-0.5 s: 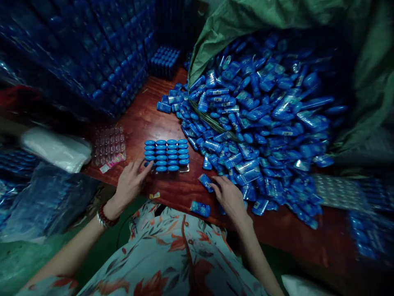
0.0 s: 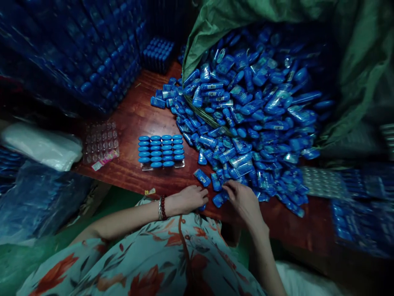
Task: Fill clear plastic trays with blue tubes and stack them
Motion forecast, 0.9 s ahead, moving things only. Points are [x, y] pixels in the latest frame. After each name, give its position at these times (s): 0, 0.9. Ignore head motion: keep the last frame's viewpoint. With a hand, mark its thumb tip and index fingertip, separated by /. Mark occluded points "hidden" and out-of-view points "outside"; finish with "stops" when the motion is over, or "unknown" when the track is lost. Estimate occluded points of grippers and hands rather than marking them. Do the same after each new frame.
blue tube: [201, 204] [150, 181]
blue tube: [216, 182] [187, 165]
left hand: [201, 204]/[205, 202] [147, 182]/[148, 176]
right hand: [225, 187]/[222, 188] [194, 177]/[192, 163]

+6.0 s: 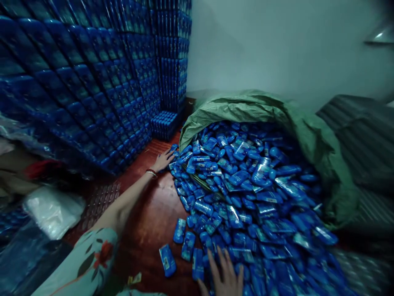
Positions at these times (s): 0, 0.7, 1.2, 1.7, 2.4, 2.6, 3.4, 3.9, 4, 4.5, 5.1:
clear plastic tray: [100, 206] [100, 206] [137, 220] [99, 233] [99, 233] [99, 233] [136, 234] [136, 241] [135, 242] [135, 243] [126, 247]
blue tube: hidden [151, 163] [151, 163] [151, 163] [111, 191] [88, 210] [110, 225] [122, 228] [125, 225] hidden hidden
left hand: [175, 155]/[175, 151] [165, 205]/[166, 194] [143, 241]/[144, 225] [143, 169]/[144, 163] [114, 187]/[113, 184] [87, 209]/[87, 205] [119, 217]/[122, 209] [126, 228]/[134, 215] [127, 225]/[136, 215] [135, 220]/[139, 219] [132, 219]/[139, 217]
right hand: [202, 269]/[208, 250] [198, 243]/[196, 232] [156, 193]/[155, 182] [159, 198]/[158, 191] [159, 216]/[153, 213] [160, 215]/[155, 213] [156, 241]/[147, 253] [159, 246]/[149, 258] [159, 245]/[148, 259] [157, 249]/[146, 258] [160, 207]/[155, 197]

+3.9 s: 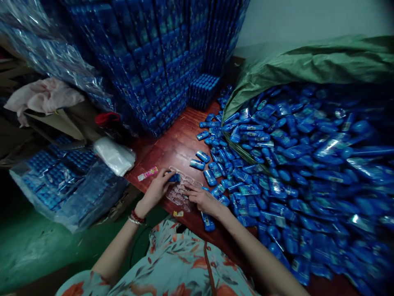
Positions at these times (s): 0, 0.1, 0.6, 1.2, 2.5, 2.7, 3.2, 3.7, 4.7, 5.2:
blue tube: [174, 178] [176, 176] hidden hidden [184, 174] [181, 165] stops
blue tube: [197, 164] [197, 164] [197, 164] [194, 166] [193, 173] [191, 166] stops
blue tube: [203, 156] [203, 156] [203, 156] [203, 156] [203, 156] [203, 151] [192, 146] [172, 178] [176, 172] [179, 170]
blue tube: hidden hidden hidden hidden hidden [217, 170] [212, 177] [193, 184] [187, 174] [191, 171]
left hand: [171, 180]/[176, 172] [172, 178]/[178, 172] [177, 176]/[180, 176] [176, 174]/[180, 175] [180, 176]/[184, 169] [196, 153]/[196, 149] [194, 150]/[195, 146] [169, 180]/[171, 176] [175, 177]/[181, 169] [177, 181]/[182, 170]
right hand: [197, 199]/[188, 206] [196, 199]/[188, 206] [195, 201]/[186, 205] [199, 169]/[194, 161] [197, 176]/[194, 171] [219, 171]/[216, 173] [211, 181]/[212, 176] [195, 189]/[190, 185] [192, 177]/[189, 177] [203, 172]/[199, 166]

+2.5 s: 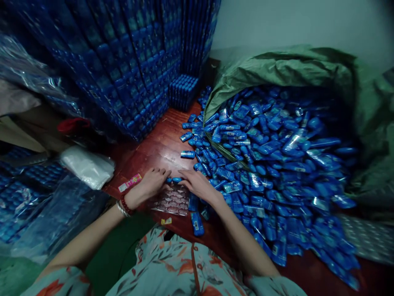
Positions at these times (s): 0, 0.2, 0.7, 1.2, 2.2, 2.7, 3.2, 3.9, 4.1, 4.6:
blue tube: [168, 180] [165, 172] stops
blue tube: [188, 155] [187, 153] [176, 149] [157, 185] [160, 178] [163, 177] stops
blue tube: hidden [201, 173] [197, 181] [177, 191] [171, 181] [175, 177] stops
blue tube: [193, 202] [193, 202] [193, 202] [193, 202] [193, 202] [193, 202] [195, 194] [162, 182] stops
blue tube: hidden hidden hidden hidden hidden [197, 169] [196, 172] [174, 184] [174, 180] [173, 179]
left hand: [166, 181]/[169, 173] [180, 155]/[180, 151] [179, 153]/[179, 148] [154, 187]/[155, 183] [160, 183]/[166, 174] [162, 187]/[167, 176] [197, 204]/[197, 189] [157, 184]/[163, 182] [160, 185]/[165, 184] [161, 184]/[168, 180]
right hand: [183, 179]/[180, 174] [204, 172]/[202, 174] [197, 182]/[198, 177] [182, 193]/[176, 189] [178, 181]/[175, 181] [188, 174]/[184, 169] [195, 176]/[196, 166] [179, 186]/[174, 181] [180, 185]/[174, 183] [183, 183]/[174, 176]

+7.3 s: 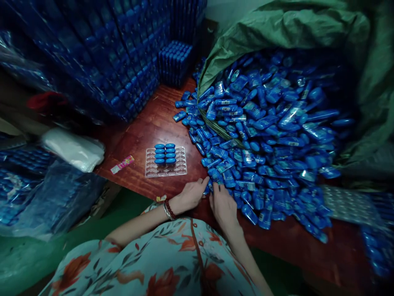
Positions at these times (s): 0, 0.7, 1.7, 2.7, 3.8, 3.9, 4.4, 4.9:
blue tube: [206, 187] [157, 167] [163, 161] [168, 169] stops
blue tube: [215, 179] [173, 166] [173, 162] [180, 169] stops
blue tube: hidden hidden hidden [209, 181] [168, 172] stops
blue tube: hidden hidden hidden [217, 172] [178, 173] stops
blue tube: hidden hidden hidden hidden hidden hidden [205, 162] [192, 177]
left hand: [204, 193]/[210, 178] [155, 170]/[158, 164] [157, 167]/[165, 159] [205, 184]/[205, 177] [165, 181]/[171, 175] [163, 179]/[170, 170] [205, 163]/[207, 161] [183, 180]/[189, 172]
right hand: [213, 193]/[212, 184] [178, 167]/[173, 164] [185, 175]/[173, 161] [215, 172]/[214, 168] [179, 179]/[174, 175] [184, 179]/[179, 169] [221, 181]/[213, 176] [215, 180]/[208, 171]

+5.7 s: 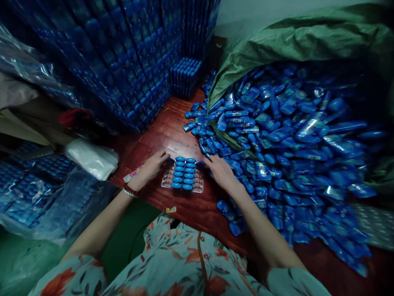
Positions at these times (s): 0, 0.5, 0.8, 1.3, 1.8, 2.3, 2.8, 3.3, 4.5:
clear plastic tray: [183, 177] [183, 177] [183, 177] [183, 177] [183, 177] [183, 177] [183, 177] [189, 176] [187, 218]
blue tube: [180, 160] [180, 160] [180, 160] [180, 160] [180, 160] [180, 160] [180, 160] [183, 161] [185, 199]
blue tube: [191, 160] [191, 160] [191, 160] [191, 160] [191, 160] [191, 160] [191, 160] [192, 161] [195, 201]
blue tube: [180, 164] [180, 164] [180, 164] [180, 164] [180, 164] [180, 164] [180, 164] [183, 166] [183, 205]
blue tube: [190, 165] [190, 165] [190, 165] [190, 165] [190, 165] [190, 165] [190, 165] [192, 166] [194, 207]
blue tube: [179, 169] [179, 169] [179, 169] [179, 169] [179, 169] [179, 169] [179, 169] [182, 170] [181, 212]
blue tube: [190, 170] [190, 170] [190, 170] [190, 170] [190, 170] [190, 170] [190, 170] [192, 171] [193, 214]
blue tube: [179, 173] [179, 173] [179, 173] [179, 173] [179, 173] [179, 173] [179, 173] [182, 176] [180, 218]
blue tube: [189, 176] [189, 176] [189, 176] [189, 176] [189, 176] [189, 176] [189, 176] [192, 176] [192, 222]
blue tube: [177, 179] [177, 179] [177, 179] [177, 179] [177, 179] [177, 179] [177, 179] [182, 182] [179, 227]
blue tube: [188, 181] [188, 181] [188, 181] [188, 181] [188, 181] [188, 181] [188, 181] [192, 182] [192, 229]
blue tube: [177, 185] [177, 185] [177, 185] [177, 185] [177, 185] [177, 185] [177, 185] [183, 188] [178, 236]
blue tube: [188, 187] [188, 187] [188, 187] [188, 187] [188, 187] [188, 187] [188, 187] [194, 188] [192, 239]
blue tube: [169, 160] [168, 161] [168, 161] [170, 161] [170, 161] [170, 161] [170, 161] [171, 161] [171, 195]
blue tube: [202, 163] [200, 161] [199, 161] [200, 161] [200, 161] [200, 161] [200, 161] [202, 161] [207, 203]
blue tube: hidden hidden hidden hidden [190, 194] [165, 169] [168, 166] [168, 166] [168, 201]
blue tube: hidden hidden hidden [230, 170] [217, 176] [200, 167] [201, 166] [202, 166] [205, 210]
left hand: [162, 160]/[169, 162] [165, 164]/[171, 166] [163, 163]/[169, 159] [219, 177]/[221, 170] [184, 200]/[195, 188] [159, 171]/[162, 162] [166, 170]/[173, 166] [171, 171]/[162, 153] [165, 201]/[175, 189]
right hand: [209, 165]/[202, 162] [197, 162]/[196, 163] [203, 160]/[199, 154] [230, 175]/[227, 165] [220, 177]/[216, 171] [203, 170]/[196, 172] [216, 171]/[211, 165] [230, 222]/[244, 206] [206, 186]/[210, 171]

